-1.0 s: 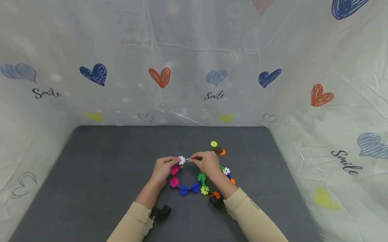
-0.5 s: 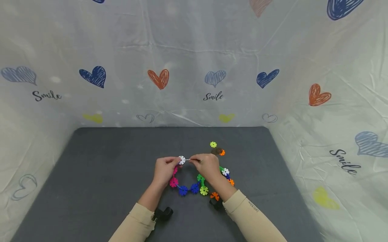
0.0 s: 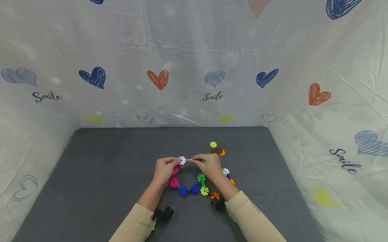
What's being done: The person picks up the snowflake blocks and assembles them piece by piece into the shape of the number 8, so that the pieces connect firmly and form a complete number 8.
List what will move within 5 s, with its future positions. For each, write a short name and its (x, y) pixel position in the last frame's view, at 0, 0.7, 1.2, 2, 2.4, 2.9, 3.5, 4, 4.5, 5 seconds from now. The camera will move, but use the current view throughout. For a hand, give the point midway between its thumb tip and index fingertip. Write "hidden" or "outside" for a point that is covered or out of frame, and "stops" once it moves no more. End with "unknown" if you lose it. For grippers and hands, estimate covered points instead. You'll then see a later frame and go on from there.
brown snowflake block: (219, 150) (219, 150) (219, 148) (198, 157) (193, 160) (192, 161) (192, 162) stops
brown snowflake block: (215, 151) (215, 151) (215, 151) hidden hidden hidden (213, 152) (212, 153) (206, 154) (195, 161)
left hand: (180, 159) (182, 159) (183, 159) (182, 158) (183, 159) (182, 157) (188, 162) stops
right hand: (189, 160) (192, 159) (216, 149) (198, 155) (192, 159) (197, 151) (209, 154) (209, 158) (204, 158) (193, 163)

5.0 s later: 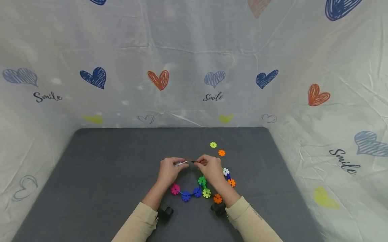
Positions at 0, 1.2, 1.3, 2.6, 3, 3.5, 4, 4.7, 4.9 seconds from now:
yellow-green snowflake block: (213, 145) (213, 145) (213, 145) (199, 161) (197, 166) stops
right hand: (193, 164) (192, 165) (196, 162) (198, 160) (195, 165) (195, 165) (195, 164) (194, 164) (200, 159)

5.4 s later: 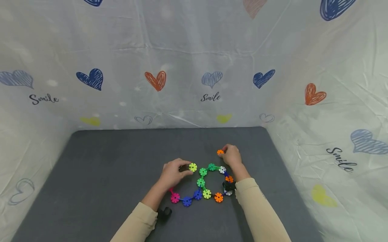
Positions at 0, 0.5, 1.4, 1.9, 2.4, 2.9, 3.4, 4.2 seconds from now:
multicolored snowflake block chain: (201, 185) (201, 185) (199, 185) (200, 185) (200, 184) (201, 184) (197, 178) (196, 176)
yellow-green snowflake block: (193, 167) (192, 165) (190, 165) (189, 167) (191, 167) (191, 172) (186, 175) hidden
orange snowflake block: (221, 153) (201, 161) (195, 169) (196, 170) (195, 171) (195, 177) (192, 175) (192, 173)
left hand: (191, 168) (189, 167) (190, 169) (188, 168) (189, 168) (187, 168) (185, 174) (189, 174)
right hand: (220, 153) (200, 163) (192, 169) (196, 172) (193, 173) (198, 177) (197, 176) (195, 174)

